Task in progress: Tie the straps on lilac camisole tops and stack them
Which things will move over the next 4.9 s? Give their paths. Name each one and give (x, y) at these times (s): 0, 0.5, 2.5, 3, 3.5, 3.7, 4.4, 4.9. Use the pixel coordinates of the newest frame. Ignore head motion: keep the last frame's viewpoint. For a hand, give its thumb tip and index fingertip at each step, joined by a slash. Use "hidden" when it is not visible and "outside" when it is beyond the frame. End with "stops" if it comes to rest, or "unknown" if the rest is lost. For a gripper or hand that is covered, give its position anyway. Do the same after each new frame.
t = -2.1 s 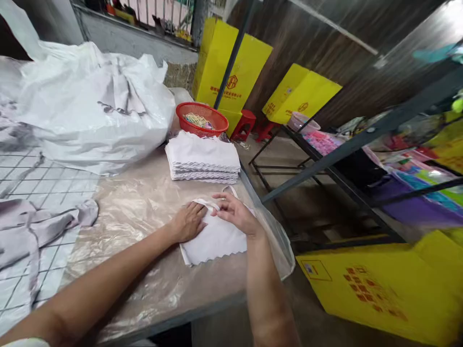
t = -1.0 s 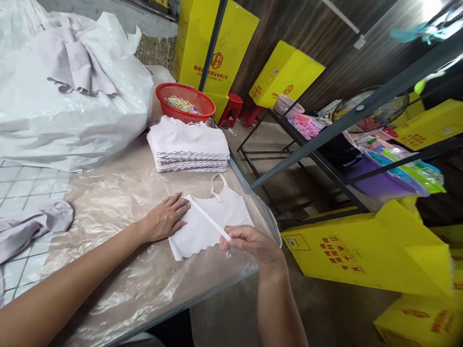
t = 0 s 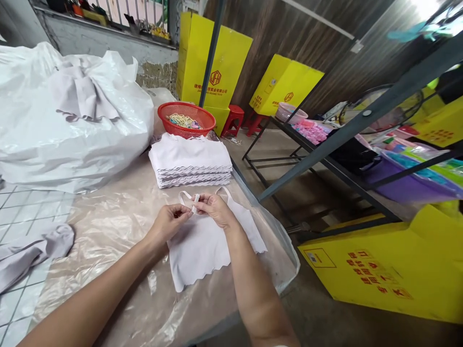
lilac camisole top: (211, 241) (206, 237) (202, 239) (200, 238) (198, 239) (200, 238) (219, 262) (219, 305)
left hand: (195, 212)/(192, 218) (195, 222)/(190, 224) (186, 233)/(188, 237) (191, 230)/(187, 235) (190, 230)/(183, 234) (192, 228)/(187, 234) (190, 266)/(194, 239) (172, 205)/(180, 202)
right hand: (191, 205)/(191, 201) (190, 214)/(194, 214) (188, 230)/(195, 230) (189, 226)/(192, 225) (188, 224)/(191, 222) (190, 225)/(195, 223) (237, 234)/(237, 218) (204, 245)/(203, 221)

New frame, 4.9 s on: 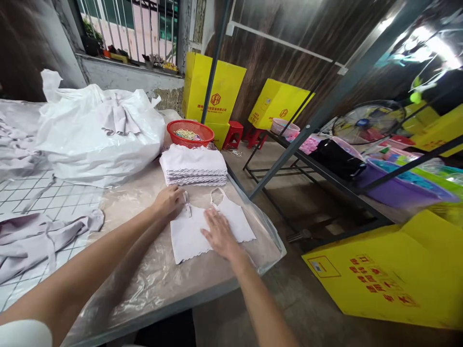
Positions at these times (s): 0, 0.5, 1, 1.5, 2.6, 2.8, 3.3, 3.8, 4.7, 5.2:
lilac camisole top: (45, 237) (45, 237) (45, 237) (45, 237) (38, 235) (41, 232) (57, 233) (91, 196) (110, 267) (100, 253)
left hand: (179, 198)/(184, 196) (179, 185)/(180, 187) (171, 226)/(169, 232) (180, 226)/(174, 228) (86, 226)/(95, 218) (70, 211)/(80, 213) (77, 201)/(73, 205) (11, 213)/outside (83, 259)/(83, 263) (22, 289)/(24, 273)
right hand: (203, 229)/(203, 211) (193, 237)/(194, 216) (234, 219)/(238, 209) (235, 217)/(240, 207) (232, 213)/(238, 203) (190, 214)/(194, 203) (70, 215)/(79, 210) (128, 158)/(143, 159) (119, 258)/(120, 256) (130, 278)/(131, 255)

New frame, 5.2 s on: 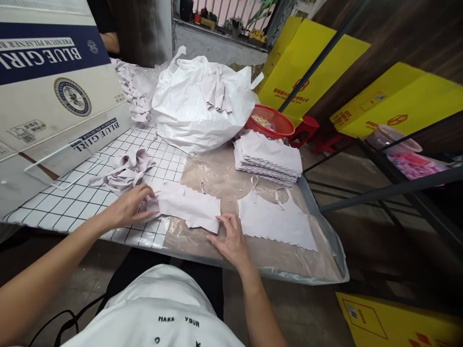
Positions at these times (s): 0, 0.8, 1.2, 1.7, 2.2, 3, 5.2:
lilac camisole top: (187, 205) (193, 217) (186, 219) (179, 226) (185, 197) (168, 209) (226, 129)
left hand: (156, 209)/(154, 199) (162, 214)/(160, 216) (147, 207)/(151, 208) (159, 224)/(164, 221) (168, 224)/(165, 215) (150, 233)/(143, 229) unknown
right hand: (209, 233)/(213, 217) (232, 223)/(227, 213) (217, 244)/(211, 238) (167, 185)/(163, 177) (216, 186)/(216, 187) (210, 206)/(205, 199) (279, 139)/(296, 145)

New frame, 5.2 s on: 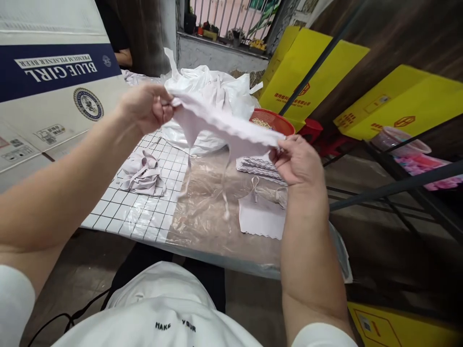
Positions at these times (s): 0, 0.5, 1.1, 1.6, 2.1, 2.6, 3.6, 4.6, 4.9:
lilac camisole top: (223, 128) (196, 215) (195, 222) (197, 225) (192, 219) (190, 222) (192, 221) stops
right hand: (272, 138)/(288, 143) (234, 227)/(239, 222) (232, 225)/(230, 227) (211, 179)/(213, 178) (239, 255)/(228, 244) (214, 216)/(226, 221) (246, 243)/(239, 245) (223, 187)/(222, 188) (215, 200)/(215, 201)

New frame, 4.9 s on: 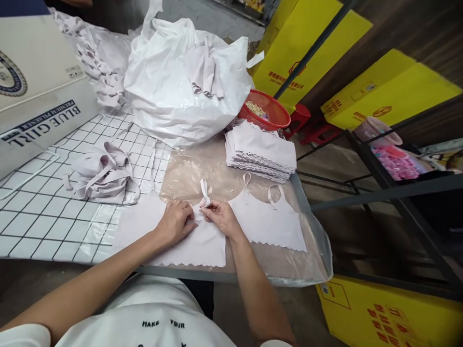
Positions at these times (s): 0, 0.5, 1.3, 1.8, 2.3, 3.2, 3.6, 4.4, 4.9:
right hand: (199, 209)/(199, 208) (195, 216)/(193, 218) (200, 220)/(201, 222) (201, 222)/(200, 225) (197, 221)/(197, 224) (203, 222)/(198, 221) (201, 222)/(200, 224) (199, 218)/(201, 225) (196, 215)/(198, 219)

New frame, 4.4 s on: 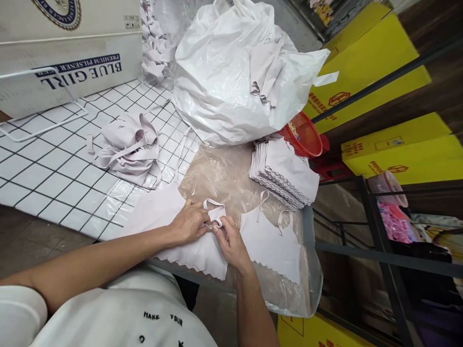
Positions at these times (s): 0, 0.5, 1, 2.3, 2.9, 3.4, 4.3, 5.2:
left hand: (209, 227)/(206, 228) (210, 226)/(211, 227) (210, 227)/(210, 228) (188, 197)/(189, 199) (172, 200)/(182, 190) (172, 199)/(179, 187) (171, 198)/(181, 187) (167, 194)/(180, 185)
right hand: (215, 224)/(214, 232) (214, 221)/(213, 225) (214, 224)/(215, 230) (227, 214)/(225, 207) (182, 165)/(177, 165) (175, 163)/(173, 164) (176, 179)/(182, 185) (187, 260)/(189, 266)

